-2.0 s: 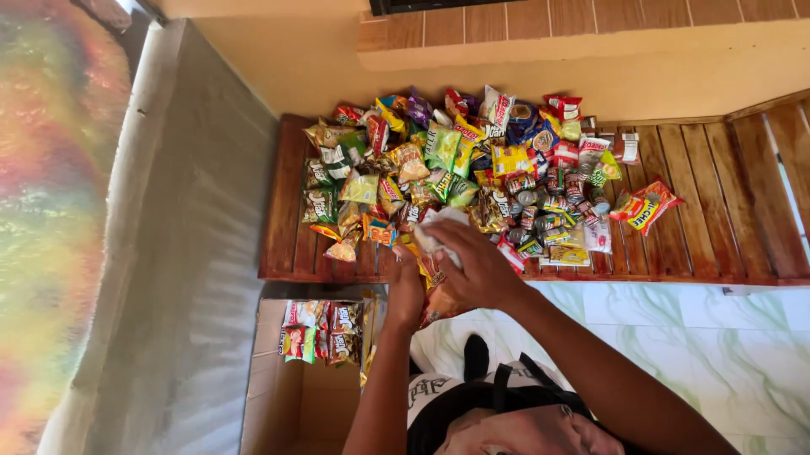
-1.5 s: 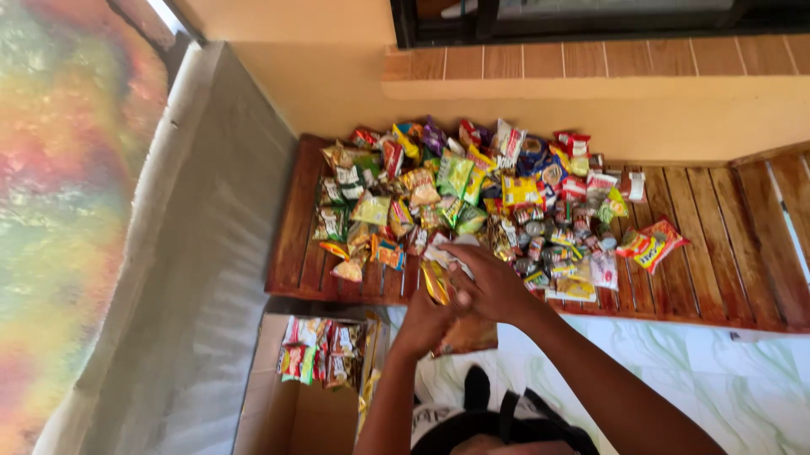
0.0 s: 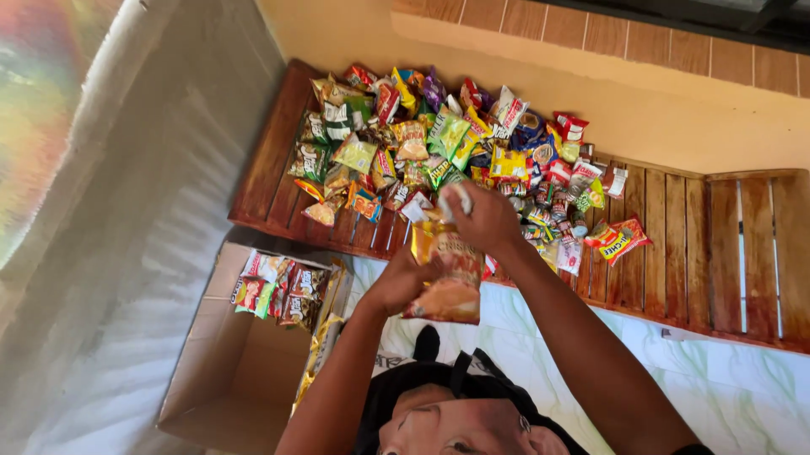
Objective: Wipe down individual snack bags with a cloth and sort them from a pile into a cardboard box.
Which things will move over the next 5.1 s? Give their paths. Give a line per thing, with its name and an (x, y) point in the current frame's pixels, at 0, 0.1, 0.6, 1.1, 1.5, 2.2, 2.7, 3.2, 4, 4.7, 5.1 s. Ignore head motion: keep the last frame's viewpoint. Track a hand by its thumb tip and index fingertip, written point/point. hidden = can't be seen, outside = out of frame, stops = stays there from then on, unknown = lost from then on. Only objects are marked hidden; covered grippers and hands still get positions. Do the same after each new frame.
gold Crispy Patata snack bag: (448, 272) (440, 262) (403, 238) (405, 283) (424, 252) (405, 232) (389, 222) (410, 206) (390, 261) (408, 258) (375, 211)
white wiping cloth: (456, 200) (456, 192) (430, 249) (411, 233) (447, 186) (431, 198) (415, 225) (453, 227) (417, 228) (447, 192) (399, 242)
left hand: (458, 263)/(457, 250) (427, 234)/(441, 235) (361, 220)/(413, 214) (380, 221)/(418, 220) (382, 215)/(420, 222) (354, 199)/(391, 205) (349, 202)/(392, 193) (358, 196)/(335, 185) (371, 210)/(387, 213) (375, 221)/(398, 243) (346, 208)/(390, 215)
right hand: (447, 195)/(452, 194) (449, 192)/(449, 183) (432, 295)/(418, 273) (395, 262)/(388, 241) (439, 188)/(447, 189) (429, 201)/(432, 191) (403, 258)/(403, 246) (422, 226)/(440, 205) (395, 270)/(417, 220) (453, 178)/(440, 203) (399, 294)/(364, 256)

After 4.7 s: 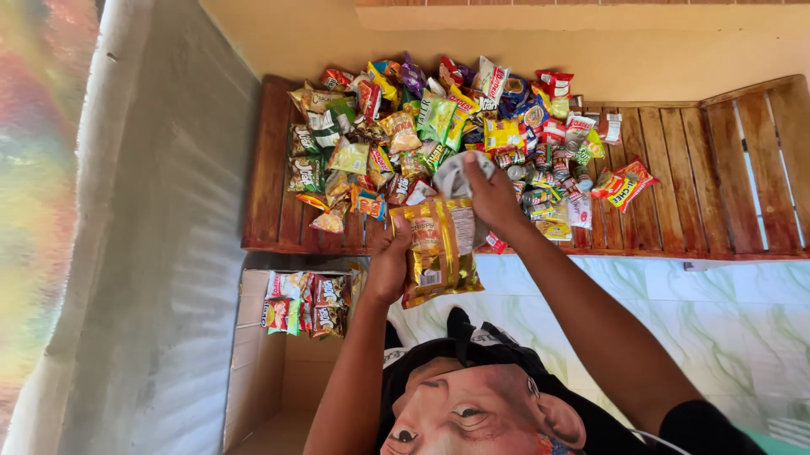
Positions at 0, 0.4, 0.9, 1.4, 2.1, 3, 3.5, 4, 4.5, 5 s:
gold Crispy Patata snack bag: (438, 249) (393, 210) (406, 234) (402, 210) (445, 268) (404, 248) (424, 250) (398, 240) (395, 228) (400, 233)
white wiping cloth: (461, 177) (427, 236) (448, 236) (443, 242) (457, 212) (448, 231) (433, 197) (441, 250) (452, 262) (442, 248)
left hand: (399, 221)/(424, 236) (365, 214)/(408, 212) (372, 219)/(398, 204) (377, 212)/(402, 208) (417, 233)/(431, 216) (387, 238)/(410, 232) (403, 247)/(405, 230) (385, 231)/(388, 220) (394, 230)/(397, 218) (374, 225)/(381, 215)
right hand: (464, 163)/(455, 190) (437, 285)/(398, 257) (451, 271)/(431, 261) (399, 294)/(396, 242) (442, 215)/(454, 222) (457, 254)/(433, 248) (428, 213)/(420, 202) (440, 253)/(441, 247) (424, 216)/(424, 215) (439, 252)/(435, 243)

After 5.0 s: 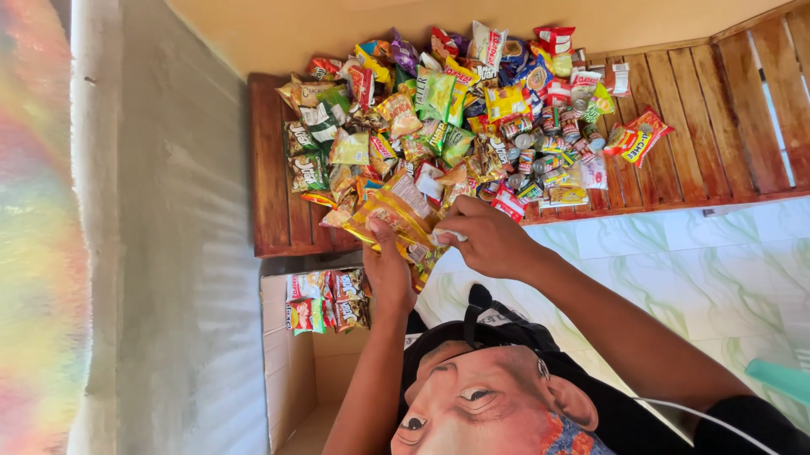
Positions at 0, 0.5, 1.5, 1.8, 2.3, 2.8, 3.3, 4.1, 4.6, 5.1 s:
gold Crispy Patata snack bag: (400, 224) (436, 289) (435, 276) (472, 270) (460, 248) (424, 218) (458, 281) (428, 286) (406, 252) (373, 279)
white wiping cloth: (445, 236) (439, 209) (438, 213) (458, 205) (455, 200) (456, 232) (445, 233) (438, 250) (430, 204) (420, 220)
left hand: (372, 220)/(379, 207) (435, 241)/(425, 223) (420, 233)/(430, 219) (433, 232)/(452, 222) (414, 210)/(444, 198) (402, 213)/(437, 199) (410, 234)/(448, 221) (419, 274)/(421, 262) (388, 246)/(388, 242) (343, 287)/(350, 284)
right hand: (442, 240)/(437, 232) (423, 270)/(403, 235) (433, 252)/(420, 215) (459, 209)/(459, 209) (482, 214)/(475, 186) (488, 278)/(460, 278) (470, 259)/(454, 232) (409, 228)/(415, 229) (413, 208)/(421, 196) (384, 270)/(384, 268)

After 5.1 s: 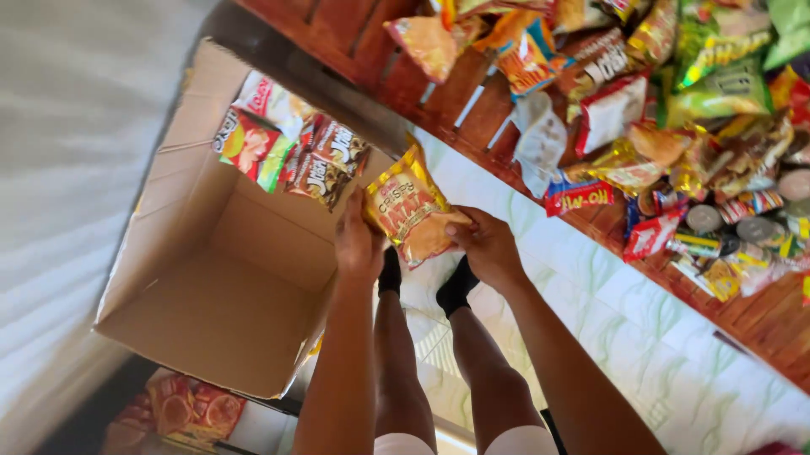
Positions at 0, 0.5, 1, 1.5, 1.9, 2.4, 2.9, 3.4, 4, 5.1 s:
gold Crispy Patata snack bag: (409, 209) (325, 241) (337, 198) (372, 198) (397, 179) (418, 175) (409, 176) (354, 158) hidden hidden
blue and orange Cheez Chips bag: (526, 53) (526, 53) (526, 53) (526, 53) (526, 53) (526, 53) (526, 53) (526, 53) (518, 68) (528, 214)
left hand: (353, 192)/(368, 194) (275, 256)/(290, 264) (314, 205)/(312, 203) (349, 192)/(347, 183) (383, 200)/(375, 196) (415, 198)/(405, 188) (383, 219)/(381, 217) (341, 175)/(352, 172) (495, 122)/(498, 120) (494, 191)/(494, 198)
right hand: (447, 226)/(444, 212) (354, 244)/(351, 226) (360, 201)/(364, 191) (384, 191)/(389, 182) (399, 171)/(404, 162) (421, 180)/(422, 174) (400, 205)/(406, 203) (358, 180)/(354, 171) (553, 78)/(561, 73) (572, 219)/(566, 223)

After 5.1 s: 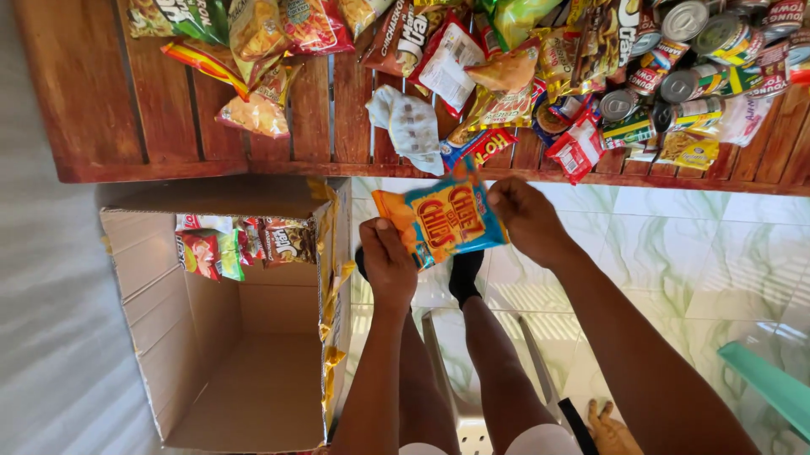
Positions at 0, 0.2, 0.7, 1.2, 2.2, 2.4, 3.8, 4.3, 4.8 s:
white wiping cloth: (408, 126) (408, 126) (408, 126) (408, 126) (395, 132) (407, 141) outside hidden hidden
blue and orange Cheez Chips bag: (440, 219) (433, 209) (413, 224) (392, 231) (347, 242) (345, 249) outside outside outside
left hand: (384, 224)/(392, 227) (380, 219)/(386, 225) (367, 232)/(379, 236) (346, 236)/(356, 241) (343, 238)/(338, 227) (340, 246)/(336, 232) outside/(494, 383) outside/(534, 376) outside
right hand: (486, 199)/(486, 203) (490, 185)/(490, 191) (460, 180)/(448, 186) (417, 195)/(417, 204) (397, 152)/(408, 133) (417, 164)/(423, 148) outside unknown

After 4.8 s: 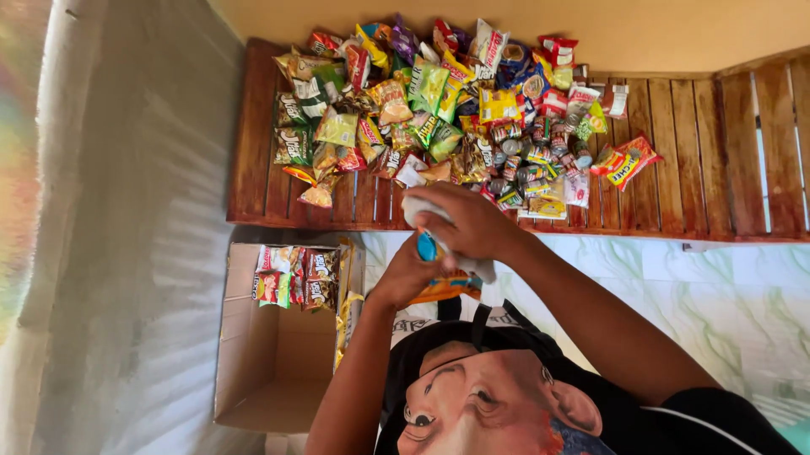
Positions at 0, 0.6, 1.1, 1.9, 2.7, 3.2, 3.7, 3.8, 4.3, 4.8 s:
white wiping cloth: (437, 225) (493, 200) (472, 228) (416, 235) (435, 204) (456, 221) (411, 221) (397, 210) (410, 227) (392, 235)
blue and orange Cheez Chips bag: (437, 268) (447, 261) (448, 258) (398, 210) (413, 231) (427, 244) (415, 251) (400, 247) (408, 248) (392, 246)
left hand: (447, 254)/(444, 246) (453, 282)/(454, 251) (455, 276)/(454, 249) (374, 207)/(411, 198) (386, 211)/(417, 195) (401, 218)/(437, 213) (403, 222)/(427, 211) (392, 219)/(422, 209) (393, 220)/(426, 219) (372, 215)/(413, 208)
right hand: (417, 218)/(411, 194) (463, 164)/(464, 166) (443, 200)/(451, 201) (427, 259)/(406, 246) (430, 207)/(417, 184) (447, 201)/(439, 182) (414, 230)/(402, 210) (407, 224)/(397, 203) (412, 212)/(403, 195) (401, 230)/(387, 207)

